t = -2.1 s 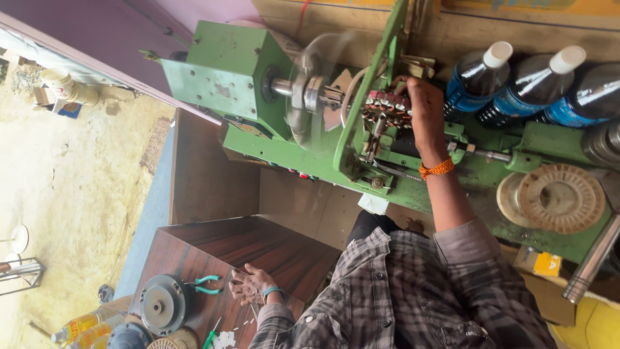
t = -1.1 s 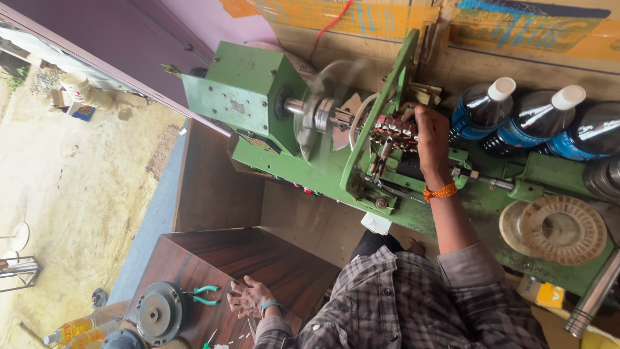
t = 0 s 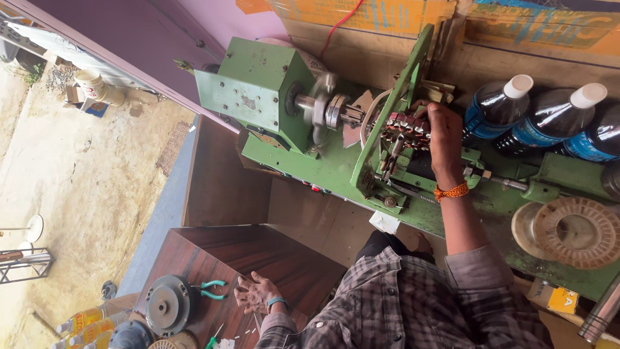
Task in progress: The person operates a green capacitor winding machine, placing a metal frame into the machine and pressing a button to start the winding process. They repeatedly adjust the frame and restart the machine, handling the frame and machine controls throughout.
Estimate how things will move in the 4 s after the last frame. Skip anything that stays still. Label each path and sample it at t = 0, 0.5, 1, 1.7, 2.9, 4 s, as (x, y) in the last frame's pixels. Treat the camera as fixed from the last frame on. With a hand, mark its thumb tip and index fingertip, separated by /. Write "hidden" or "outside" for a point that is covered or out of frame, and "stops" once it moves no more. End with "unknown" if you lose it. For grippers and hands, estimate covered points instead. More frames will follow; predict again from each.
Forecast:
copper-wound motor stator: (408, 131) (409, 129) (412, 130) (411, 133) (410, 132) (421, 132)
left hand: (250, 269)/(235, 277) (250, 268)/(235, 275) (253, 270)/(236, 278) (253, 272)/(237, 279) (253, 272)/(238, 279) (285, 221)/(283, 218)
right hand: (433, 106)/(417, 118) (436, 103)/(418, 114) (443, 101)/(425, 115) (438, 108)/(422, 121) (440, 108)/(421, 118) (454, 105)/(444, 112)

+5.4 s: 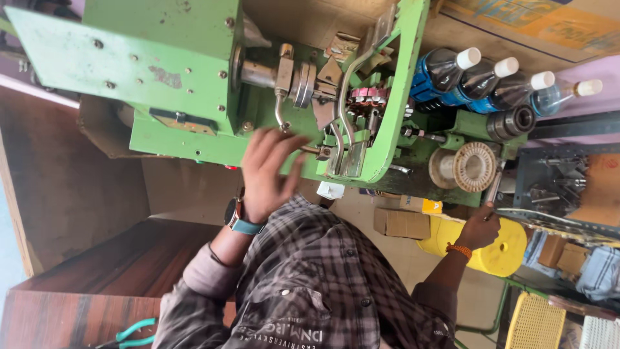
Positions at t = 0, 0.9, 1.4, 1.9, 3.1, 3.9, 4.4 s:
copper-wound motor stator: (370, 103) (370, 103) (379, 97) (395, 102) (388, 105) (380, 100) (372, 94)
steel lever handle: (494, 188) (528, 173) (519, 185) stops
left hand: (299, 157)/(299, 145) (328, 185)/(333, 147) (331, 185)/(338, 147) (289, 155)/(283, 141) (364, 117)/(358, 105) (357, 108)/(346, 93) (354, 103)/(342, 96)
right hand: (493, 200)/(486, 208) (570, 169)/(572, 176) (390, 101)/(389, 78) (394, 106)/(406, 84) (385, 111)/(394, 90) (381, 107)/(388, 84) (374, 103)/(381, 79)

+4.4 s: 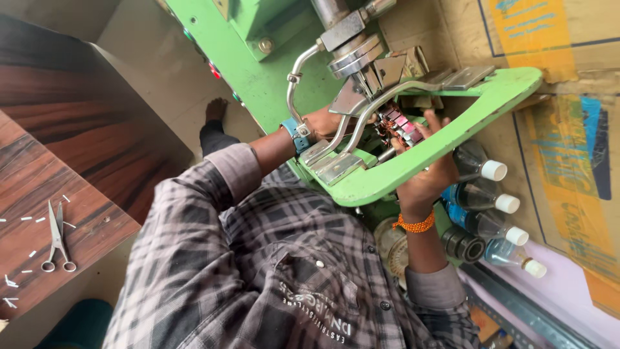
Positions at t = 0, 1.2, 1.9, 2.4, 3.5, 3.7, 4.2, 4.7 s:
steel lever handle: (437, 302) (437, 302) (412, 293) (410, 314) (405, 298) (398, 289) (400, 299) (400, 299)
left hand: (373, 122)/(368, 108) (375, 123)/(361, 117) (366, 98)/(367, 104) (365, 100)/(367, 97) (326, 116)/(337, 111) (314, 83)/(321, 92) outside (340, 1)/(355, 10)
right hand: (393, 138)/(420, 124) (494, 287)/(490, 278) (428, 309)/(407, 312) (463, 261)/(459, 252) (418, 301)/(402, 309) (410, 304)/(386, 298) (439, 202)/(454, 199) (383, 122)/(403, 103)

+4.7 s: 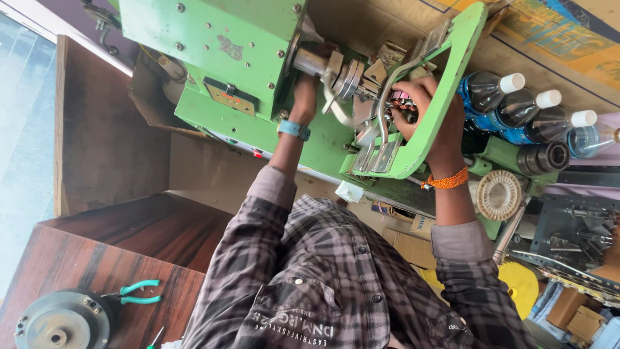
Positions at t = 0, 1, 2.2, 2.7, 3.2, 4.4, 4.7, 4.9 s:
copper-wound motor stator: (407, 105) (419, 104) (452, 119) (425, 100) (405, 99) (392, 98) stops
left hand: (311, 54)/(324, 52) (126, 62)/(124, 56) (93, 23)/(90, 28) (205, 151)/(211, 147) (201, 137)/(201, 134) (231, 237)/(227, 232) (203, 263)/(189, 259) (200, 268)/(179, 273)
right hand: (395, 110)/(399, 89) (406, 113)/(412, 98) (431, 121)/(436, 113) (415, 108)/(416, 95) (396, 96)/(399, 87) (429, 72)/(407, 75) (430, 76)/(405, 76) (426, 73)/(401, 79)

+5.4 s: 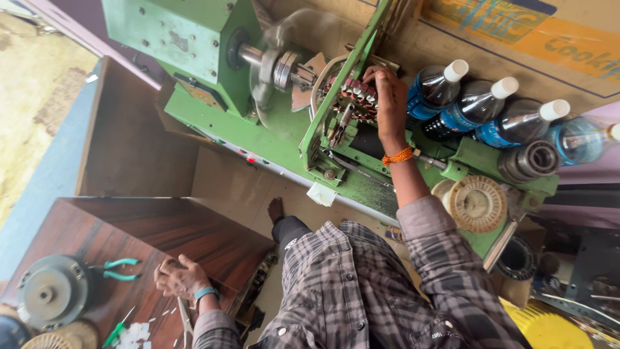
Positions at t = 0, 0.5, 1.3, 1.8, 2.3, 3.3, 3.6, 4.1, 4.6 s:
right hand: (382, 72)/(367, 84) (388, 75)/(372, 88) (360, 107)/(374, 89) (359, 104)/(372, 90) (363, 104)/(373, 90) (372, 110)/(378, 97) (371, 113)/(379, 98) (374, 111)/(380, 96) (379, 103)/(380, 94)

